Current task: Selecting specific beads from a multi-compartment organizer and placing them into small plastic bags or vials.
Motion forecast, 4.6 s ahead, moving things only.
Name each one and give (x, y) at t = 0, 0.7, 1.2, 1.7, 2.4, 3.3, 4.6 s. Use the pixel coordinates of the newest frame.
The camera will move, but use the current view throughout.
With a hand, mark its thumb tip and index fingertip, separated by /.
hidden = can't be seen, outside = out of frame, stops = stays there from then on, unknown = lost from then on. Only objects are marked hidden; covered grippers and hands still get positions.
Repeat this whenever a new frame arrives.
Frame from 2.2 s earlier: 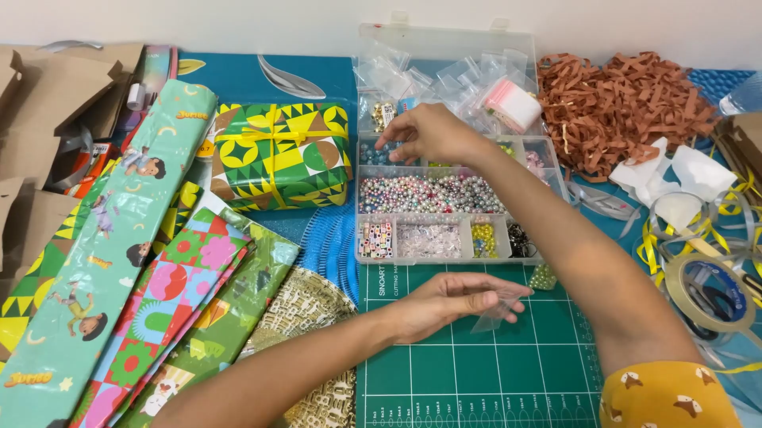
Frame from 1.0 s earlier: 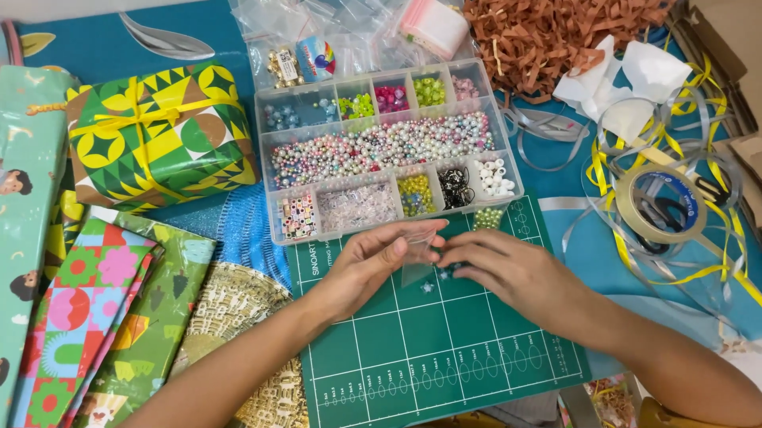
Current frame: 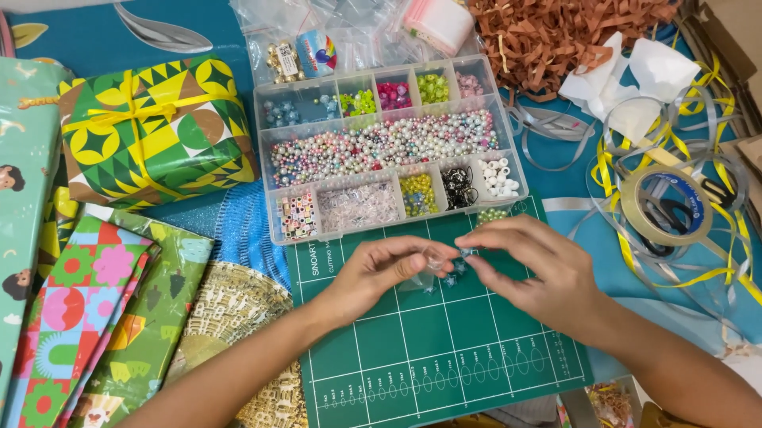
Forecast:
small clear zip bag for blue beads: (423, 269) (413, 259) (411, 258) (436, 275) (415, 260) (446, 275) (413, 258)
left hand: (427, 257)/(452, 248) (403, 234)/(439, 231) (404, 233)/(440, 229) (444, 278)/(461, 261) (413, 236)/(446, 229) (444, 282)/(459, 264) (409, 232)/(442, 226)
right hand: (470, 258)/(464, 242) (473, 257)/(459, 250) (470, 274)/(459, 269) (475, 269)/(500, 243) (469, 252)/(459, 243) (469, 274)/(468, 262) (458, 293)/(456, 280)

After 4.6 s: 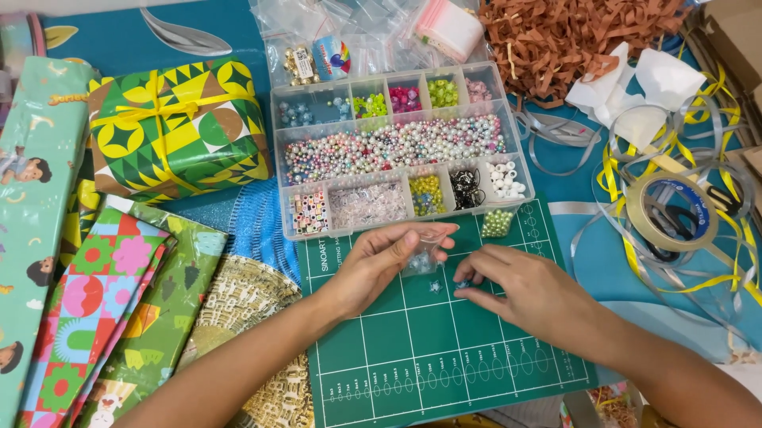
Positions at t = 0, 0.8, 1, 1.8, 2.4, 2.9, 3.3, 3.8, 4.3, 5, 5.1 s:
small clear zip bag for blue beads: (421, 254) (440, 273) (420, 249) (452, 269) (426, 253) (426, 254) (454, 273) (446, 270) (448, 262) (450, 268) (450, 270)
blue star bead: (435, 287) (435, 287) (435, 287) (435, 287) (435, 287) (439, 293) (461, 268) hidden hidden hidden hidden
left hand: (418, 229)/(450, 225) (448, 267)/(467, 259) (412, 225)/(444, 224) (451, 275)/(466, 257) (424, 233)/(455, 225) (428, 238)/(456, 229) (447, 277)/(463, 262) (461, 291)/(470, 250) (456, 287)/(465, 264) (461, 295)/(467, 259) (459, 298)/(466, 257)
right hand: (465, 292)/(463, 279) (473, 259)/(463, 258) (470, 248)/(465, 240) (473, 261)/(470, 251) (445, 297)/(440, 299) (450, 302)/(438, 304) (469, 268)/(468, 251) (460, 269)/(460, 262) (459, 262)/(457, 250) (465, 258)/(465, 254) (464, 260)/(462, 259)

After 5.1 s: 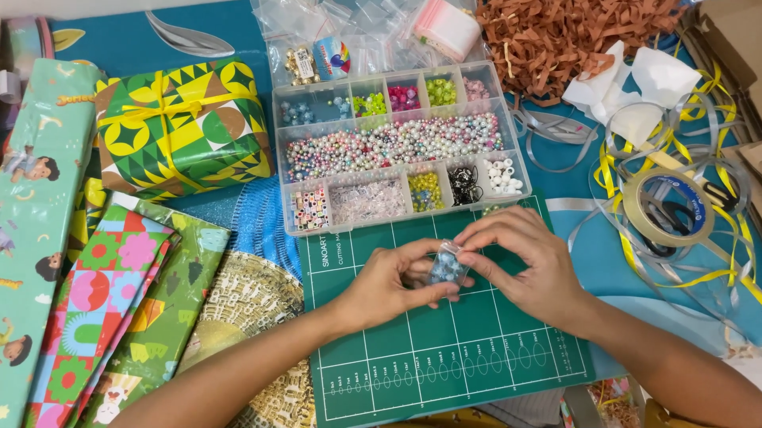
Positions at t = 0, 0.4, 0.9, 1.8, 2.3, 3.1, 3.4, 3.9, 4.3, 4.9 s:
small clear zip bag for blue beads: (448, 265) (529, 224) (500, 229) (497, 241) stops
small empty clear zip bag: hidden hidden hidden hidden (300, 3) (360, 185) (422, 292) (433, 282) stops
left hand: (457, 293)/(463, 252) (449, 273)/(462, 259) (454, 284)/(467, 283) (465, 335)/(482, 329) (464, 327)/(483, 327) (454, 306)/(473, 299) (418, 251)/(458, 253) (444, 289)/(459, 254) (440, 277)/(456, 248) (446, 282)/(458, 257)
right hand: (461, 255)/(459, 254) (545, 209)/(535, 198) (516, 221)/(518, 210) (348, 193)/(341, 178) (308, 9)/outside (363, 187)/(345, 139) (435, 287)/(435, 269) (440, 273)/(445, 266) (457, 277)/(450, 258) (457, 282)/(444, 274)

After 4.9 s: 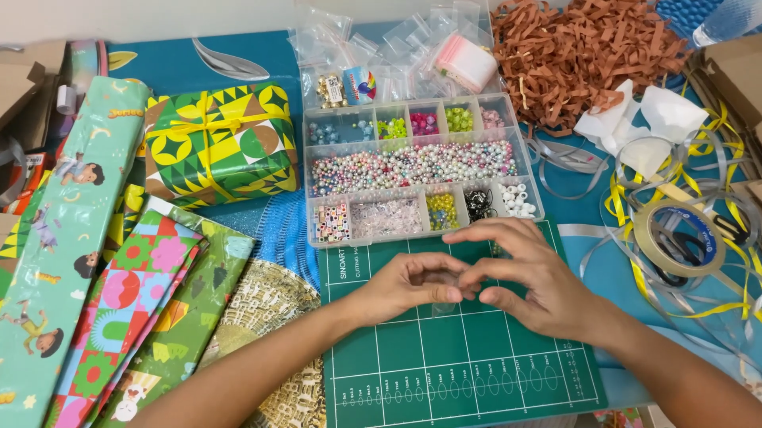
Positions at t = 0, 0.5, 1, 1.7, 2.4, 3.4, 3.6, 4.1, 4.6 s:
small empty clear zip bag: (448, 297) (453, 297) (451, 343) (435, 354) (432, 354) (430, 350) (431, 350) (432, 350) (467, 379)
pinch of pink and white letter beads: hidden hidden hidden hidden hidden hidden hidden (314, 243) (351, 263)
left hand: (462, 298)/(474, 275) (460, 291)/(472, 272) (448, 348)/(480, 330) (439, 355)/(473, 342) (436, 349)/(469, 341) (438, 346)/(470, 338) (438, 347)/(470, 338) (439, 349)/(471, 341) (454, 392)/(485, 369)
right hand: (475, 296)/(461, 290) (463, 292)/(460, 304) (419, 236)/(407, 220) (325, 252)/(309, 227) (333, 257)/(315, 244) (340, 267)/(331, 246) (340, 269)/(321, 248) (320, 242)/(320, 243) (415, 297)/(406, 299)

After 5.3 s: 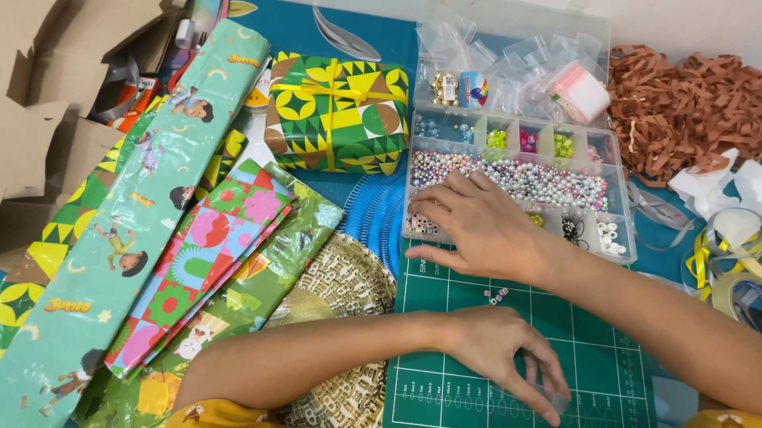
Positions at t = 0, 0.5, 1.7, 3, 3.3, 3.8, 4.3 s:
right hand: (409, 257)/(413, 210) (432, 255)/(411, 216) (424, 243)/(419, 212) (421, 248)/(414, 207) (432, 252)/(426, 222) (422, 241)/(418, 209) (422, 251)/(411, 222)

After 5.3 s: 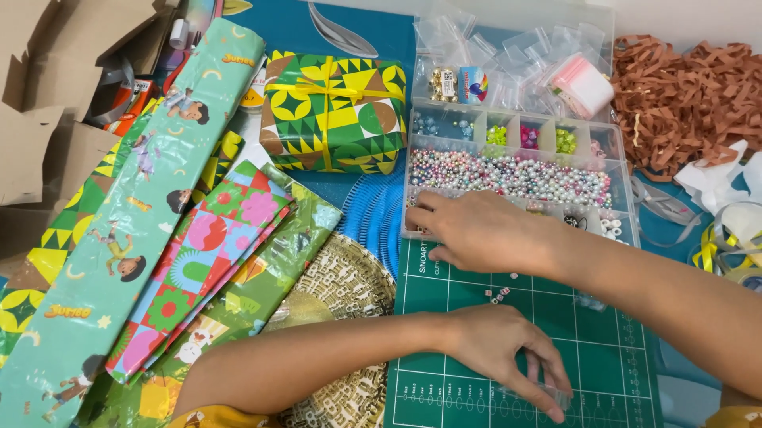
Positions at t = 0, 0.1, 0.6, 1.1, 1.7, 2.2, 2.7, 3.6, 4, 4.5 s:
right hand: (434, 261)/(410, 223) (433, 265)/(409, 218) (420, 229)/(424, 233) (410, 231)/(412, 229) (432, 255)/(414, 225) (414, 237)/(413, 227) (432, 252)/(426, 228) (423, 247)/(435, 239) (415, 230)/(423, 226) (413, 217)/(426, 222)

